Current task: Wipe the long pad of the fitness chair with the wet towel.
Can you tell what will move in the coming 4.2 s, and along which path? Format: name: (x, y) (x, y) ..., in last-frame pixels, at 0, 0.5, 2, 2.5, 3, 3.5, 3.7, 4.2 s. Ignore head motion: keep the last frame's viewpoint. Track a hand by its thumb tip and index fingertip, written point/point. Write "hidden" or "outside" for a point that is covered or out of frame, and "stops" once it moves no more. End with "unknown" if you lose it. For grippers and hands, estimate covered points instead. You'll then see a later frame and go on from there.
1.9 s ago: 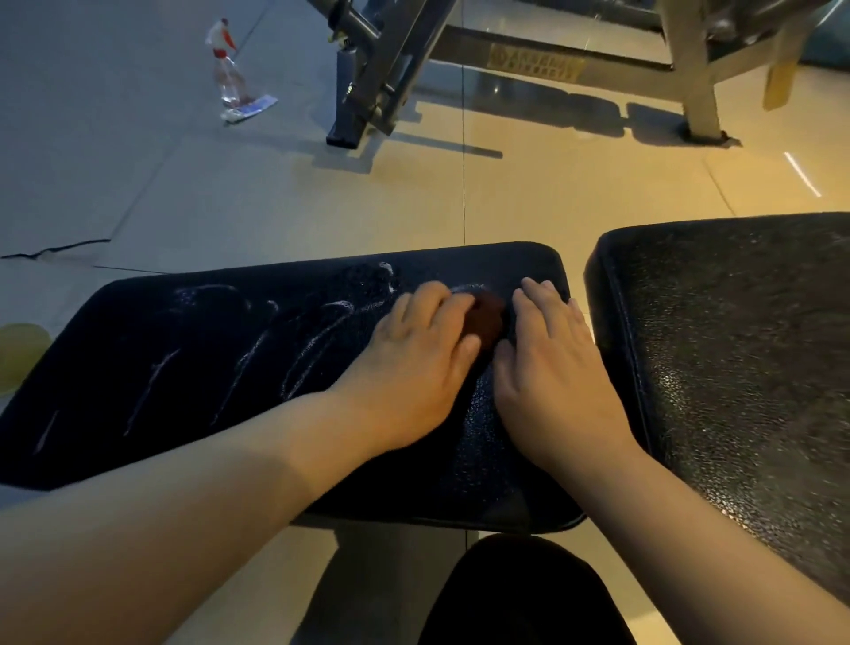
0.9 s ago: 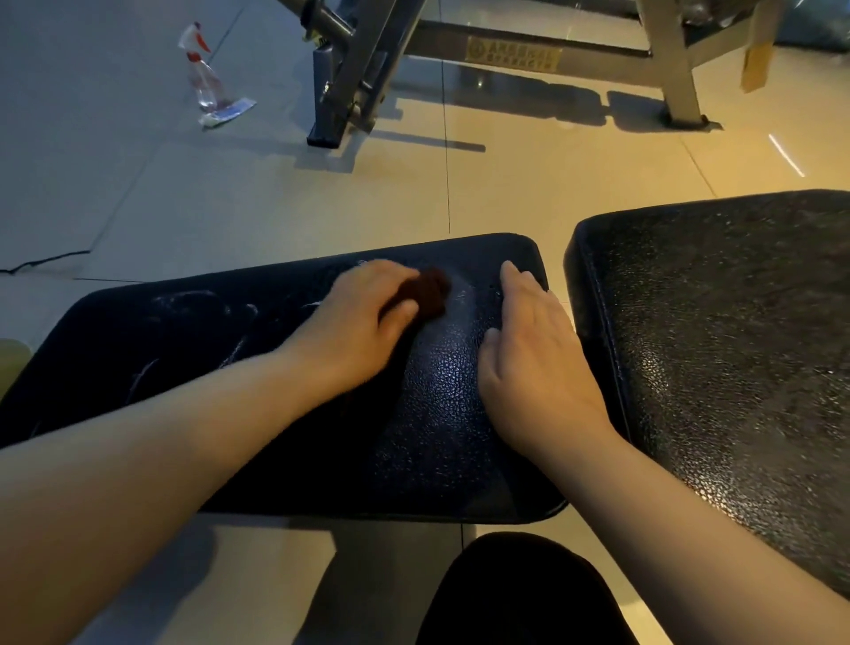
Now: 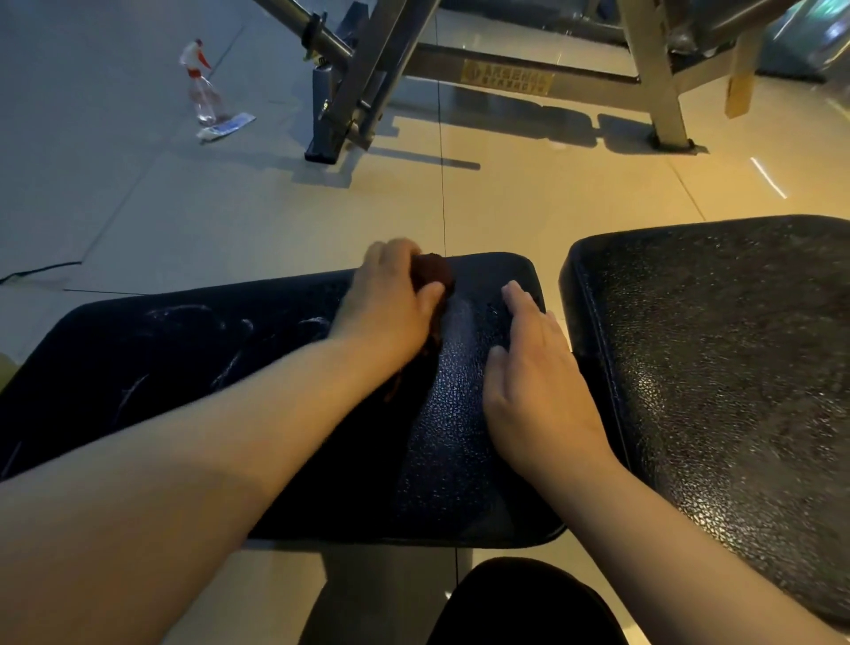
dark reddish-brown towel: (429, 275) (507, 289) (346, 370) (311, 351) (303, 341) (309, 355) (306, 316) (252, 411)
left hand: (440, 280)/(421, 250) (505, 301)/(507, 267) (305, 463)/(316, 376) (287, 514)/(322, 434) (295, 500)/(323, 434) (294, 498)/(319, 433) (293, 501)/(314, 438) (279, 501)/(305, 460)
right hand: (497, 351)/(511, 282) (504, 357)/(539, 277) (311, 404)/(375, 303) (323, 360)/(320, 292) (308, 350)/(300, 301) (330, 353)/(303, 322) (317, 320)/(306, 282) (270, 408)/(237, 366)

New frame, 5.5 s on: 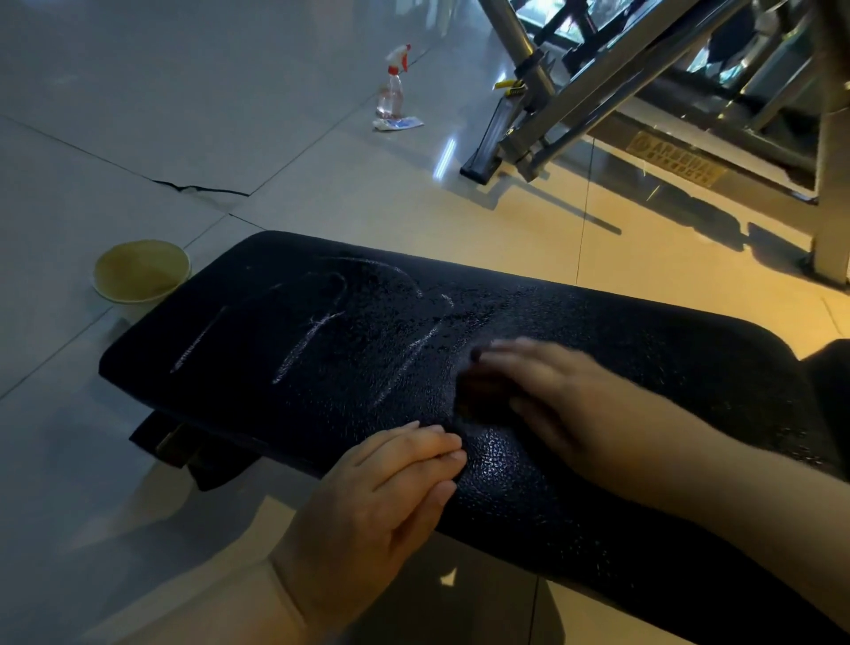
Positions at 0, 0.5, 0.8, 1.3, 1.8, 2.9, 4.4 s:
dark reddish-brown towel: (485, 392) (463, 327) (488, 354) (463, 320) (422, 324) (427, 349) (392, 321)
left hand: (446, 476)/(462, 447) (446, 468)/(462, 446) (446, 466)/(464, 447) (445, 466)/(464, 449) (447, 466)/(466, 449) (441, 457)/(456, 441) (381, 338)/(398, 292)
right hand: (512, 401)/(476, 343) (481, 339)/(462, 294) (515, 365)/(474, 321) (478, 328)/(453, 289) (435, 330)/(419, 285) (445, 356)/(418, 316) (415, 386)/(471, 348)

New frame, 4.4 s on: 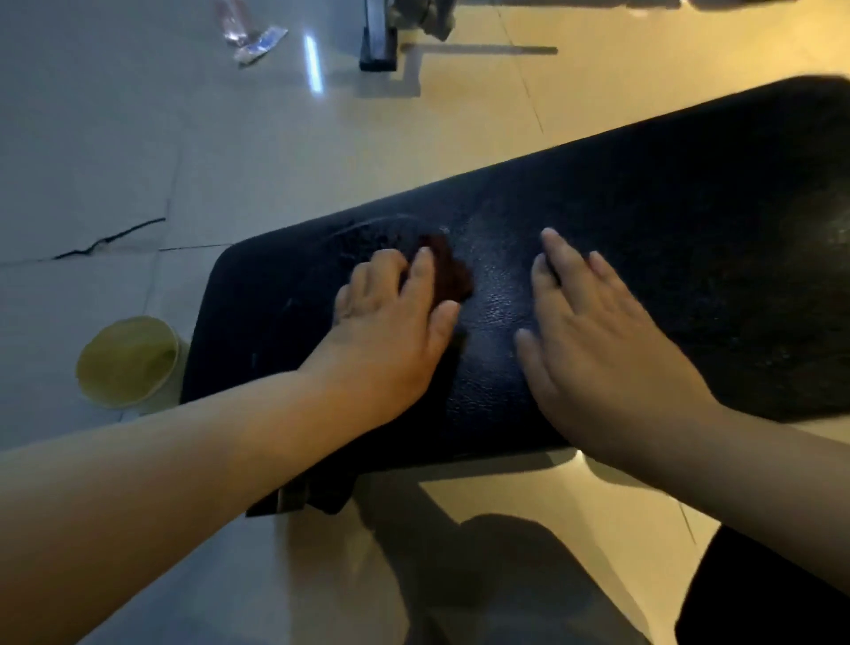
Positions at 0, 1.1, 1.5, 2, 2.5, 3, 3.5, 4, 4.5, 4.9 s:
dark reddish-brown towel: (445, 275) (417, 335) (451, 289) (380, 288) (424, 250) (429, 305) (462, 247) (428, 245) (426, 341) (434, 312)
left hand: (449, 300)/(428, 241) (380, 359)/(398, 311) (448, 316)/(438, 245) (377, 304)/(374, 260) (413, 260)/(427, 239) (407, 302)/(445, 270) (440, 242)/(462, 218) (408, 256)/(420, 223) (406, 362)/(443, 314) (410, 316)/(444, 269)
right hand: (519, 329)/(545, 259) (498, 321)/(529, 243) (503, 326)/(529, 246) (505, 332)/(531, 255) (476, 311)/(520, 244) (463, 313)/(510, 245) (475, 306)/(525, 234) (504, 302)/(530, 248) (491, 304)/(515, 249) (495, 305)/(518, 252)

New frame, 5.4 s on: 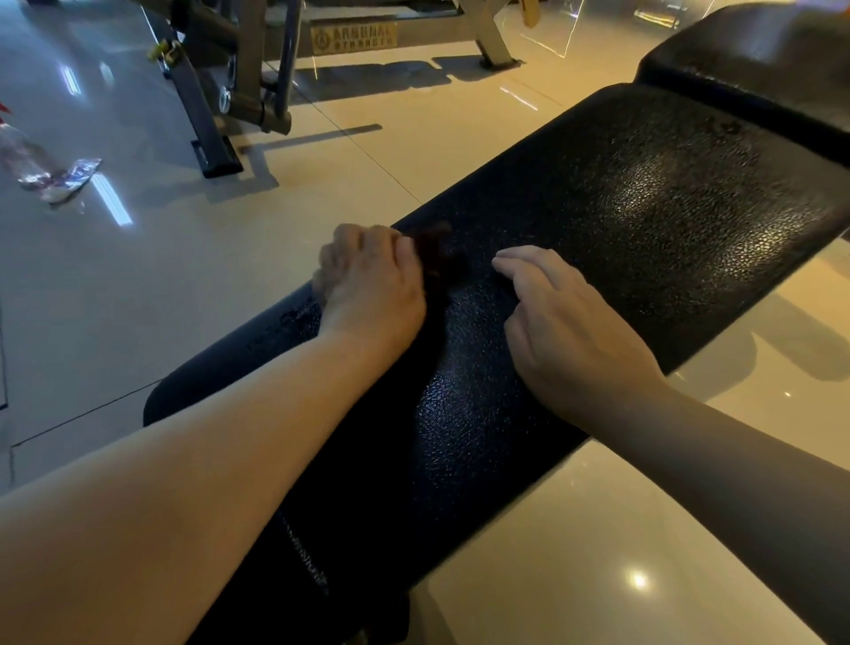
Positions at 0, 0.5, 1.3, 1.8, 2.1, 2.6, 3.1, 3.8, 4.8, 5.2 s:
dark reddish-brown towel: (433, 258) (363, 314) (449, 290) (371, 315) (404, 326) (366, 340) (339, 398) (338, 411) (446, 422) (401, 390)
left hand: (406, 236)/(393, 240) (477, 303)/(499, 256) (396, 288)/(419, 253) (343, 321)/(340, 284) (380, 374)/(414, 330) (340, 333)/(366, 298) (269, 367)/(271, 322) (301, 376)/(304, 326) (401, 412)/(402, 355) (384, 403)/(386, 350)
right hand: (515, 311)/(499, 261) (523, 298)/(514, 244) (512, 310)/(495, 243) (509, 309)/(490, 254) (497, 309)/(475, 258) (341, 387)/(368, 301) (331, 358)/(298, 312) (345, 412)/(303, 366) (478, 418)/(428, 352) (418, 386)/(383, 331)

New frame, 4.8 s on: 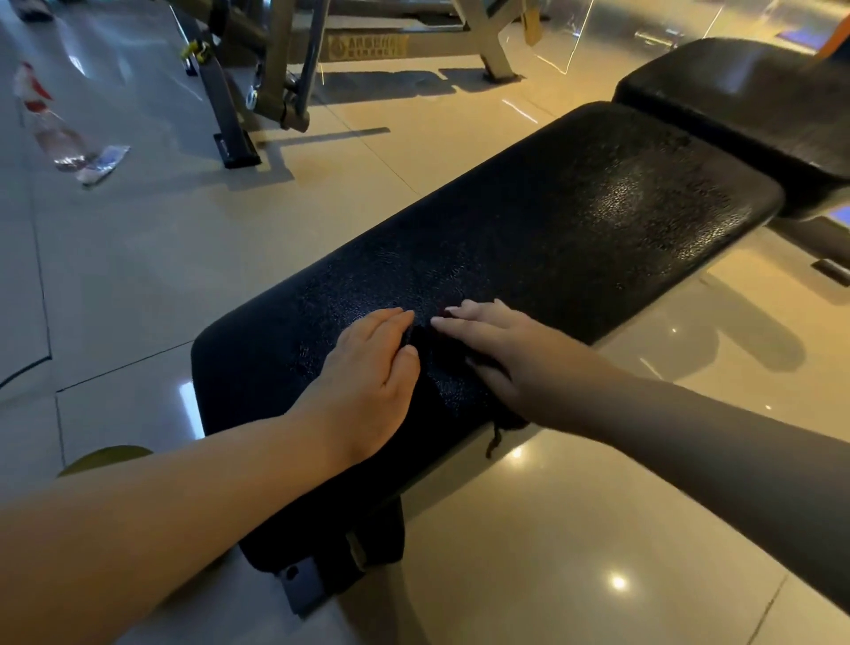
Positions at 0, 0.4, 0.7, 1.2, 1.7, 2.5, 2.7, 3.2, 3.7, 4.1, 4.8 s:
dark reddish-brown towel: (445, 352) (409, 334) (411, 315) (392, 361) (350, 373) (345, 438) (346, 385) (386, 450) (368, 456) (336, 405) (345, 269)
left hand: (410, 343)/(411, 305) (397, 335)/(399, 300) (401, 324)/(411, 316) (376, 378)/(397, 320) (313, 365)/(333, 325) (300, 444)/(328, 393) (345, 415)/(337, 361) (365, 488)/(380, 423) (329, 470)/(352, 414) (303, 408)/(305, 357) (344, 279)/(329, 248)
right hand: (469, 350)/(433, 299) (423, 330)/(396, 288) (417, 315)/(419, 262) (434, 332)/(419, 286) (425, 335)/(416, 286) (426, 338)/(417, 287) (424, 339)/(417, 287) (425, 341)/(417, 287) (424, 342)/(419, 290) (424, 342)/(418, 289) (422, 340)/(413, 287)

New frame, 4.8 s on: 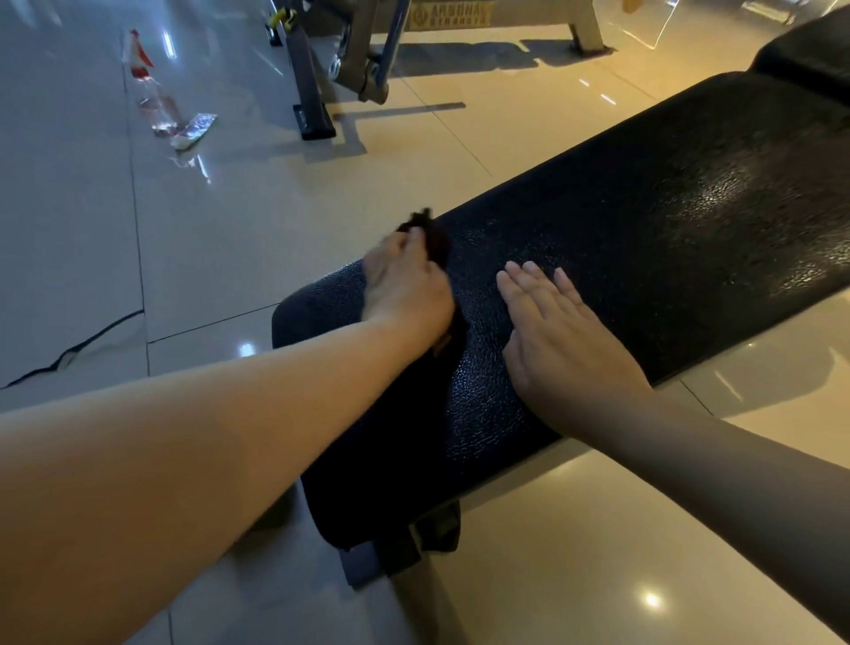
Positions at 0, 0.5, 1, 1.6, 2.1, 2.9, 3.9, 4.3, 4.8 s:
dark reddish-brown towel: (430, 249) (510, 250) (579, 216) (570, 226) (612, 196) (526, 267) (318, 338) (345, 506) (535, 381)
left hand: (430, 260)/(414, 226) (530, 262)/(556, 284) (486, 323)/(491, 265) (571, 284)/(568, 224) (561, 286)/(563, 232) (438, 361)/(455, 306) (268, 324)/(295, 305) (352, 324)/(375, 310) (503, 340)/(526, 320)
right hand: (514, 332)/(504, 273) (502, 301)/(497, 250) (606, 239)/(605, 189) (611, 257)/(574, 209) (656, 215)/(614, 172) (566, 306)/(531, 245) (320, 324)/(291, 305) (427, 517)/(363, 492) (582, 408)/(524, 363)

